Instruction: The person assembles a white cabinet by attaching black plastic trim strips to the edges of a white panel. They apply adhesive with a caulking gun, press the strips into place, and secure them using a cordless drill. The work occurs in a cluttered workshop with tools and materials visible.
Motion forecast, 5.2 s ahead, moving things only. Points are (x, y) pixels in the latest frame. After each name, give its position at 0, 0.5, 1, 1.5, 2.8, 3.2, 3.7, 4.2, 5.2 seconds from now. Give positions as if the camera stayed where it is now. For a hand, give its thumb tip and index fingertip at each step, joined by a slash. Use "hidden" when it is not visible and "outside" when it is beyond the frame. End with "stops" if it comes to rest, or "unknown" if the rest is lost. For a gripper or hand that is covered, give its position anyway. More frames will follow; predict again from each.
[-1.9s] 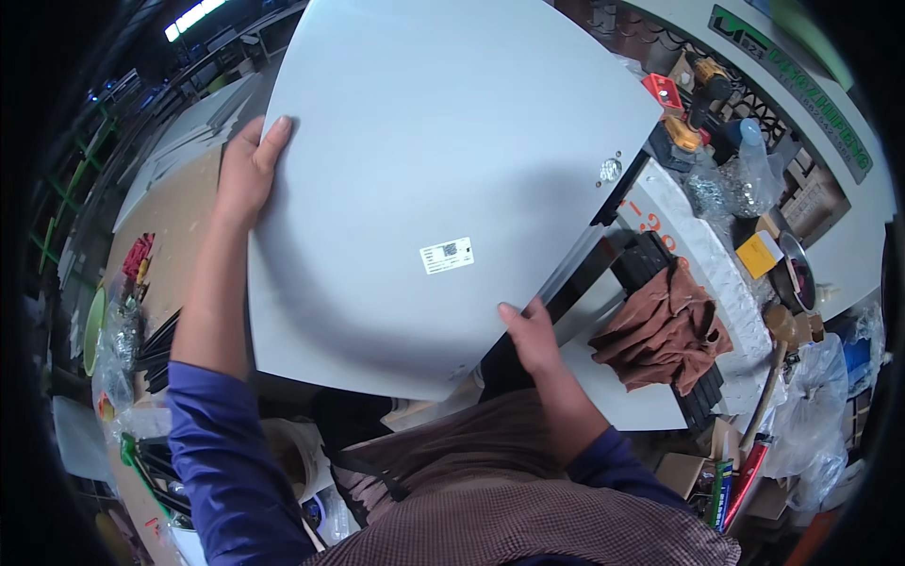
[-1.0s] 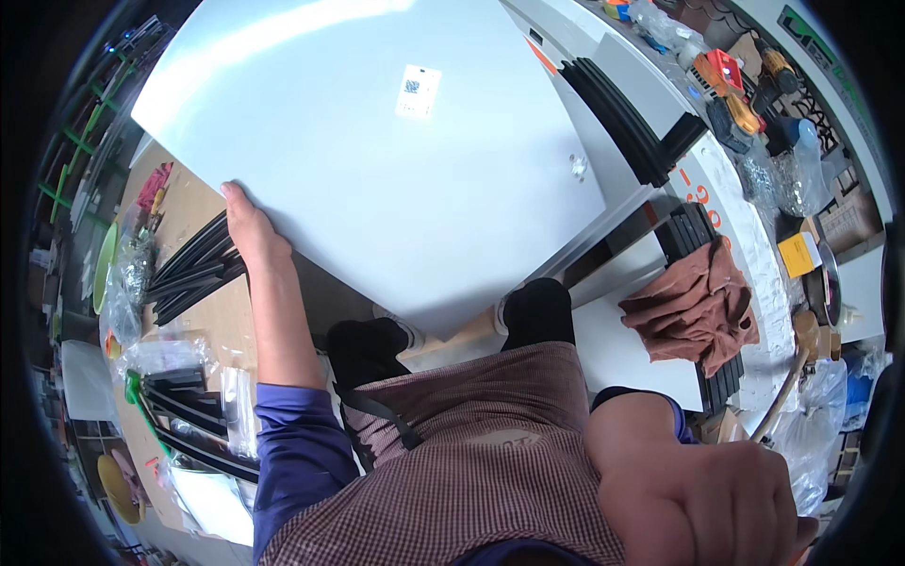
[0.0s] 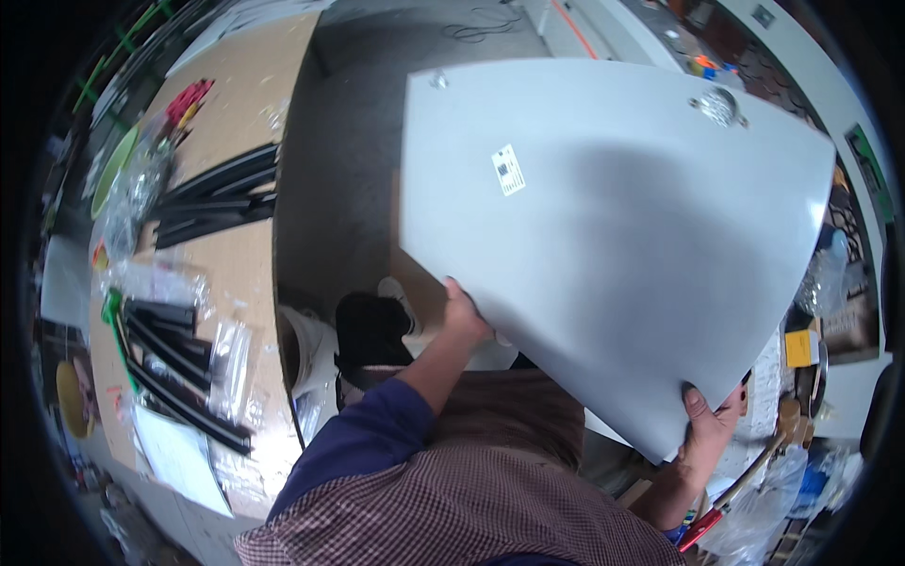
white cabinet panel: (608, 226) (487, 251) (460, 255) (443, 253) (426, 248) (462, 267) (461, 267) (417, 229) (459, 240)
long black trim strip: (180, 402) (180, 402) (180, 402) (180, 402) (516, 239) (502, 263) (492, 261) (392, 266) (166, 396)
left hand: (446, 282)/(479, 280) (486, 336)/(502, 347) (489, 356)/(495, 363) (404, 334)/(414, 353) (471, 327)/(445, 266) (489, 354)/(474, 307) (490, 352)/(476, 305) (432, 294)/(435, 269) (167, 385)/(162, 400)
right hand: (689, 394)/(708, 360) (520, 287)/(531, 256) (487, 313)/(498, 285) (481, 293)/(476, 252) (494, 315)/(503, 281) (501, 295)/(501, 282) (490, 286)/(494, 276) (450, 296)/(436, 274) (488, 317)/(484, 299)

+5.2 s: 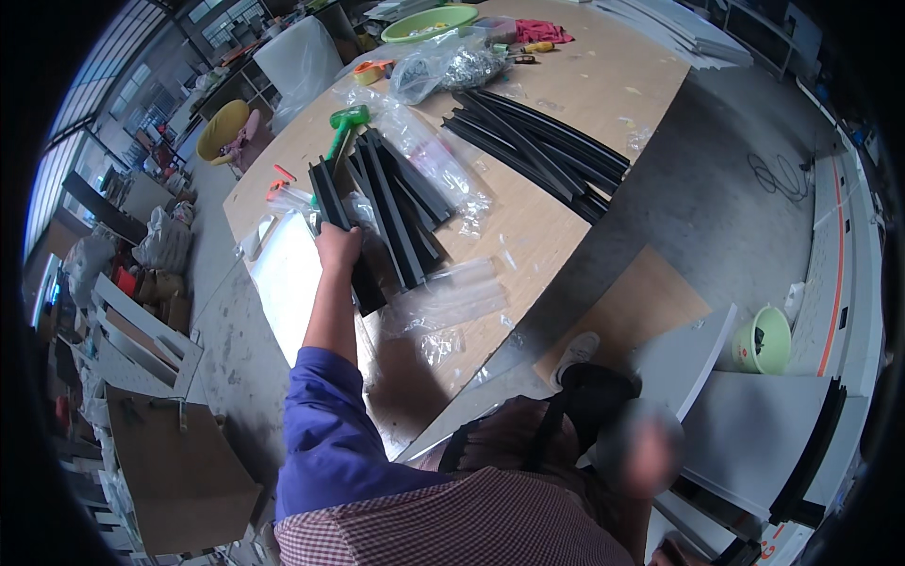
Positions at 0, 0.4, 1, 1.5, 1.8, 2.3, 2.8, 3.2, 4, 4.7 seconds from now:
white cabinet panel: (679, 368) (681, 370) (684, 370) (683, 369) (684, 372) (687, 375) (687, 390) (675, 390) (670, 400) (670, 398)
black trim strip: (389, 215) (386, 207) (439, 206) (351, 228) (358, 230) stops
black trim strip: (406, 202) (406, 202) (406, 202) (406, 202) (401, 204) (418, 196) (730, 424) (705, 409) stops
left hand: (354, 229)/(335, 231) (391, 213)/(364, 204) (433, 212)/(422, 195) (372, 210)/(355, 205) (419, 206)/(409, 198) (422, 200)/(413, 181) (630, 468)/(661, 407) (602, 490)/(647, 432) (616, 491)/(659, 431) (615, 495)/(659, 433)
right hand: (640, 436)/(651, 422) (630, 438)/(642, 423) (636, 439)/(640, 423) (630, 441)/(634, 427) (630, 443)/(634, 429) (638, 444)/(642, 427) (704, 439)/(708, 432) (678, 431)/(686, 418) (685, 426)/(693, 424) (683, 429)/(693, 423)

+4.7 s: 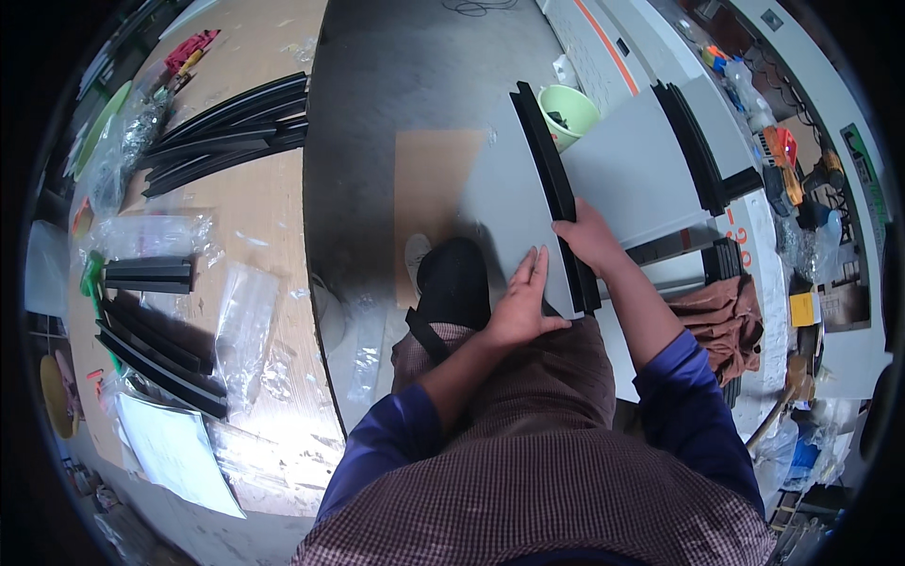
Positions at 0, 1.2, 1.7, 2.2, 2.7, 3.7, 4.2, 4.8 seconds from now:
white cabinet panel: (516, 212) (513, 192) (513, 192) (513, 192) (513, 192) (505, 179) (515, 186) (529, 182)
black trim strip: (557, 195) (574, 197) (606, 162) (595, 136) (377, 145) (157, 283) stops
wide black trim strip: (212, 147) (212, 147) (212, 147) (212, 147) (212, 147) (213, 152) (241, 116) (557, 166)
left hand: (564, 324)/(538, 246) (621, 337)/(624, 316) (550, 214)/(602, 220) (544, 206)/(596, 207) (383, 204)/(372, 197) (222, 146)/(204, 171) (250, 147)/(236, 134) (482, 183)/(456, 113)
right hand: (554, 222)/(559, 211) (527, 229)/(534, 224) (560, 205)/(574, 192) (579, 204)/(586, 187) (471, 207)/(466, 164) (526, 238)/(513, 215) (542, 235)/(529, 213) (609, 217)/(619, 217)

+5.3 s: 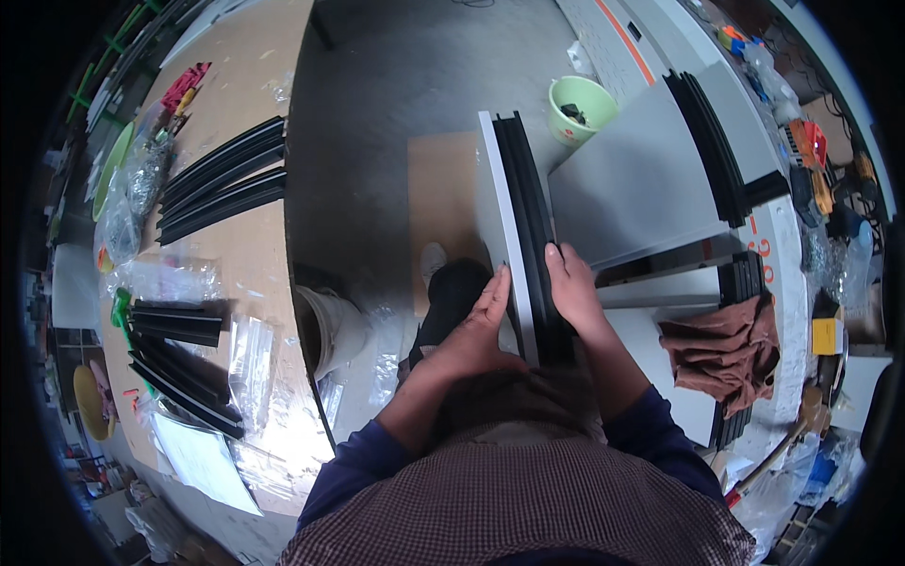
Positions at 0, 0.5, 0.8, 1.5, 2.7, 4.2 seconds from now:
white cabinet panel: (499, 226) (503, 241) (504, 239) (488, 226) (487, 262) (496, 207)
wide black trim strip: (533, 233) (537, 236) (535, 235) (532, 223) (534, 226) (546, 209)
left hand: (521, 365)/(501, 265) (525, 362)/(509, 264) (526, 362)/(509, 264) (536, 362)/(520, 269) (550, 358)/(546, 299) (559, 384)/(563, 368)
right hand: (549, 245)/(553, 257) (552, 239)/(552, 249) (544, 238)/(551, 248) (535, 254)/(554, 241) (532, 241)/(553, 220) (541, 293)/(568, 253)

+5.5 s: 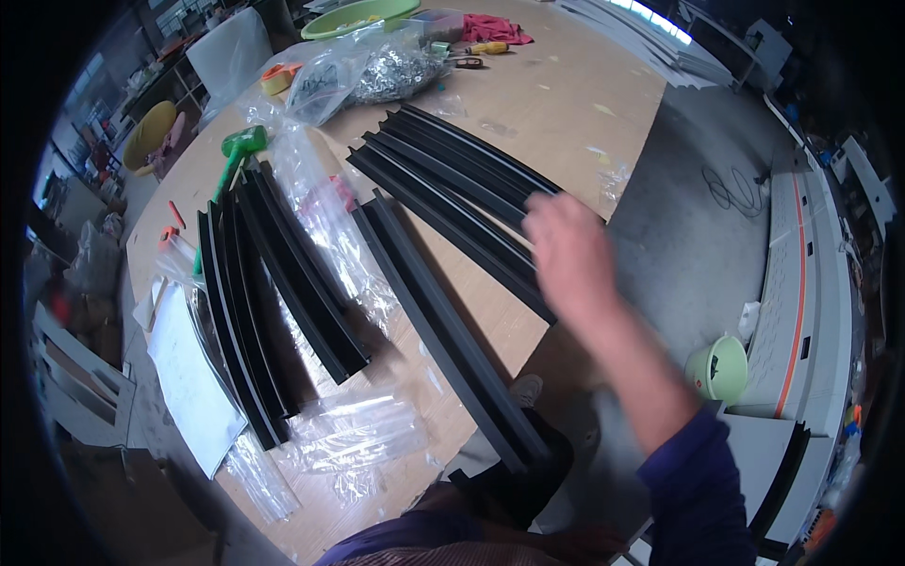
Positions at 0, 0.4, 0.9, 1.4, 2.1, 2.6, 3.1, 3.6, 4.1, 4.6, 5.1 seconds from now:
white cabinet panel: (608, 474) (616, 458) (643, 463) (640, 470) (633, 487) (629, 494) (642, 471) (641, 469) (647, 452) (645, 464) (648, 468)
wide black trim strip: (474, 177) (561, 163) (692, 499) (679, 500) (667, 507) (666, 510) (671, 501) (675, 498) (688, 491) (675, 498) (663, 492)
left hand: outside/(621, 546) outside/(619, 549) outside/(603, 563) outside/(608, 551) outside/(621, 545) outside/(614, 551) outside/(601, 560) outside outside outside outside/(600, 554)
right hand: (530, 221)/(539, 211) (636, 231)/(644, 218) (647, 562)/(655, 563) (616, 564)/(645, 555) (625, 563)/(639, 547) (626, 561)/(626, 551) (655, 542)/(649, 530) (740, 408)/(726, 403) (741, 412)/(728, 410) (720, 442)/(720, 431) (630, 524)/(653, 506)

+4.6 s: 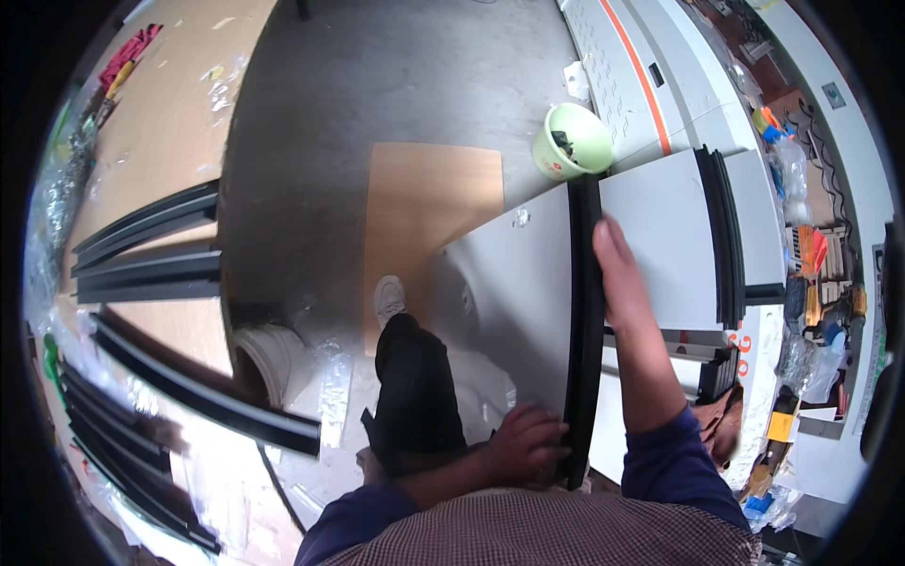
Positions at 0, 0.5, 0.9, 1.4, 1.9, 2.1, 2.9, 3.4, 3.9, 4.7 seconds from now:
white cabinet panel: (516, 311) (520, 315) (522, 330) (536, 355) (544, 359) (542, 352) (522, 345) (511, 344) (465, 338) (506, 302)
wide black trim strip: (585, 325) (563, 329) (567, 330) (700, 386) (730, 420) stops
left hand: (558, 467)/(567, 448) (543, 466)/(548, 432) (528, 455)/(534, 423) (504, 453)/(512, 425) (514, 460)/(508, 423) (506, 456)/(508, 427) (479, 428)/(478, 402) (492, 441)/(483, 408) (447, 429)/(422, 396) (406, 336)/(387, 300)
right hand: (592, 232)/(588, 215) (548, 389)/(565, 349) (555, 380)/(554, 356) (682, 447)/(701, 432) (710, 449)/(728, 439) (703, 450)/(724, 438) (593, 498)/(594, 495) (623, 558)/(642, 554) (616, 558)/(634, 555) (637, 415)/(650, 381)

